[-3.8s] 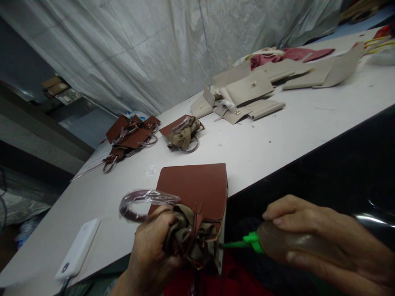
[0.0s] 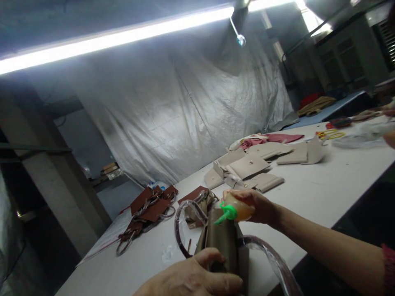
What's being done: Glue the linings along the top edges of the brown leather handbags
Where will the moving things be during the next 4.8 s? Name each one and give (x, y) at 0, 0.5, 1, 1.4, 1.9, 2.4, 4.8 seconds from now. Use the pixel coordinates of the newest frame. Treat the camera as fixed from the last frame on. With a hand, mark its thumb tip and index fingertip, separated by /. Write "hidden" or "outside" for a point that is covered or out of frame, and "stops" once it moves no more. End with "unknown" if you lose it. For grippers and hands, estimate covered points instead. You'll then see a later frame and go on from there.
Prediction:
brown leather handbag with olive lining: (221, 243) (216, 246) (207, 254) (197, 258) (205, 263) (198, 287) (186, 288)
glue bottle with green nozzle: (238, 210) (222, 214) (225, 215) (222, 218) (216, 226) (203, 239) (269, 250)
left hand: outside outside (174, 286)/(186, 276) (150, 244)/(149, 248) (188, 246)/(186, 230) (210, 258)/(209, 241) (187, 291)/(189, 274)
right hand: (233, 196)/(229, 202) (217, 201)/(218, 207) (218, 201)/(215, 207) (216, 204)/(212, 209) (211, 211)/(205, 215) (200, 218)/(197, 227) (265, 233)/(262, 233)

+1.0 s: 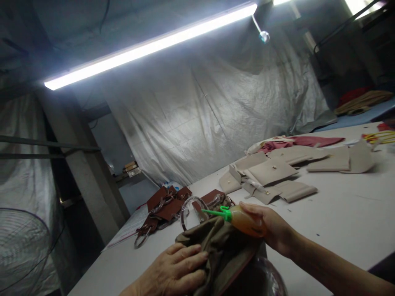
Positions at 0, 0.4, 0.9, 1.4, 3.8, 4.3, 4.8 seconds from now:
brown leather handbag with olive lining: (227, 259) (217, 262) (225, 268) (219, 291) (203, 291) (213, 288) (224, 285)
glue bottle with green nozzle: (246, 221) (242, 224) (236, 232) (223, 243) (300, 267) outside outside
left hand: (193, 285)/(205, 277) (171, 240)/(169, 244) (208, 248)/(204, 231) (231, 264)/(228, 246) (204, 293)/(206, 277) unknown
right hand: (238, 206)/(234, 212) (237, 209)/(232, 214) (231, 215)/(224, 218) (220, 221)/(217, 229) (294, 247)/(291, 246) (331, 286)/(324, 282) (341, 286)/(330, 292)

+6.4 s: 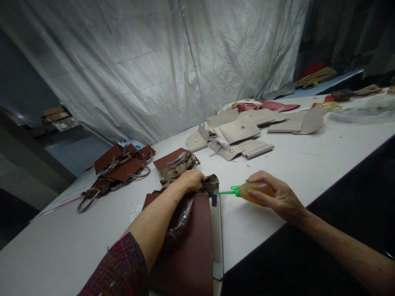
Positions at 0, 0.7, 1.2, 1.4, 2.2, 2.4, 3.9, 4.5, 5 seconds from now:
brown leather handbag with olive lining: (188, 240) (189, 245) (188, 245) (188, 245) (188, 246) (188, 246) (187, 255) (187, 252) (188, 252)
glue bottle with green nozzle: (254, 192) (252, 201) (253, 200) (254, 199) (257, 215) (255, 209) (263, 253) (268, 264) (270, 272)
right hand: (248, 192)/(249, 183) (246, 199)/(245, 194) (247, 199)/(246, 194) (246, 198)/(246, 194) (251, 214)/(248, 208) (251, 213)/(248, 209) (263, 262)/(255, 252) (268, 269)/(259, 259) (261, 265)/(258, 261)

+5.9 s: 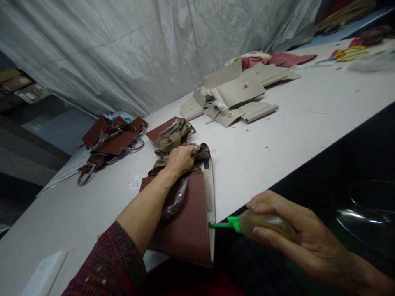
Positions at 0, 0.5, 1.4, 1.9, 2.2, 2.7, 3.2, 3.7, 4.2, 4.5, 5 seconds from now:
brown leather handbag with olive lining: (183, 210) (176, 204) (166, 246) (171, 258) (167, 265) (170, 265) (170, 269) (170, 270) (172, 268) (172, 266) (173, 264)
glue bottle with green nozzle: (264, 226) (266, 229) (265, 199) (263, 198) (264, 202) (270, 215) (273, 214) (268, 210) (274, 224) (275, 219) (277, 222)
left hand: (196, 155)/(195, 155) (176, 142)/(176, 146) (158, 223)/(167, 224) (163, 248)/(179, 245) (164, 262)/(178, 256) (169, 286)/(177, 268) (171, 295)/(181, 276) outside/(184, 274) outside/(182, 274) outside/(180, 275) outside/(178, 272)
right hand: (260, 230)/(257, 223) (261, 233)/(256, 227) (258, 202)/(254, 198) (259, 199)/(256, 192) (259, 205)/(255, 200) (263, 215)/(259, 206) (267, 219)/(263, 214) (264, 218)/(259, 212) (266, 221)/(260, 210) (267, 217)/(262, 210) (269, 220)/(264, 212)

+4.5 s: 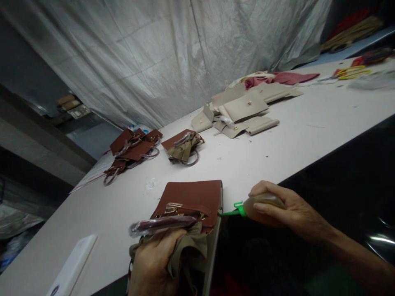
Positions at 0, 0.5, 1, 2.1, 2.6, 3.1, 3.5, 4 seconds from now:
brown leather handbag with olive lining: (184, 228) (184, 228) (184, 228) (183, 230) (184, 231) (185, 233) (182, 237) (181, 239)
glue bottle with green nozzle: (262, 207) (262, 209) (263, 219) (263, 218) (271, 248) (276, 266) (276, 266) hidden
left hand: (184, 249)/(190, 233) (182, 251)/(188, 233) (183, 249)/(191, 233) (186, 247)/(194, 235) (187, 245)/(193, 233) (186, 245)/(194, 239) (189, 250)/(194, 240) (190, 256)/(196, 241)
right hand: (255, 205)/(253, 202) (256, 206)/(254, 203) (258, 217)/(254, 211) (260, 219)/(256, 212) (264, 244)/(255, 236) (270, 266)/(257, 246) (285, 292)/(267, 266) unknown

